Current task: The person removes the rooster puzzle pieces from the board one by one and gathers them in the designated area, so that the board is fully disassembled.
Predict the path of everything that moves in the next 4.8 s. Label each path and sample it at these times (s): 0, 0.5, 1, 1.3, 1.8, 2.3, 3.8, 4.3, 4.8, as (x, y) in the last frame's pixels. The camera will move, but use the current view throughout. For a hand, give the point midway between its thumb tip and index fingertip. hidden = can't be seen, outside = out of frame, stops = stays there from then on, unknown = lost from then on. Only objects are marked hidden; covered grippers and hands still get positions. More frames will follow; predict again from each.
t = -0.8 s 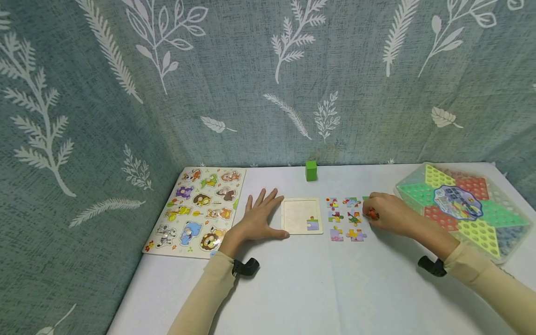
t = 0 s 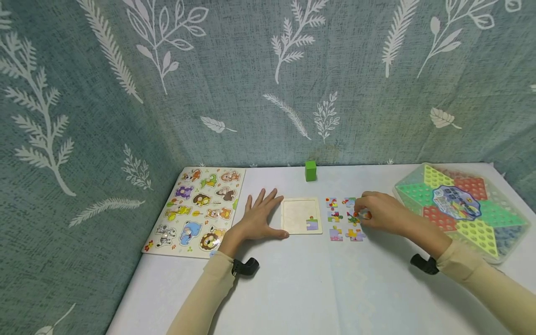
purple and green jigsaw piece: (312, 223) (312, 223) (312, 223) (312, 223) (312, 223) (311, 223) (312, 220) (330, 217) (345, 216)
right hand: (351, 218) (333, 216) (318, 219) (310, 220) (303, 223) (301, 224) (302, 223) (316, 220) (331, 220)

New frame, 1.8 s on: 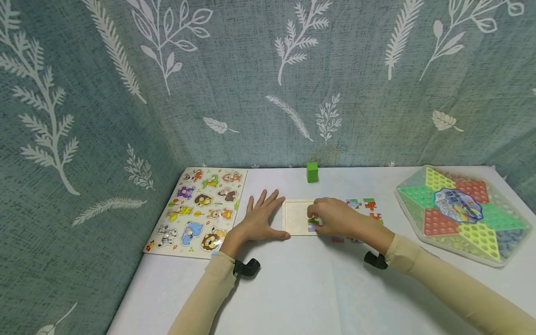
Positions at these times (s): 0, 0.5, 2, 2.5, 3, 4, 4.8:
purple and green jigsaw piece: (312, 225) (313, 224) (314, 222) (332, 219) (346, 217) (374, 226) (381, 233)
right hand: (305, 224) (303, 226) (304, 225) (318, 221) (333, 221) (360, 230) (367, 236)

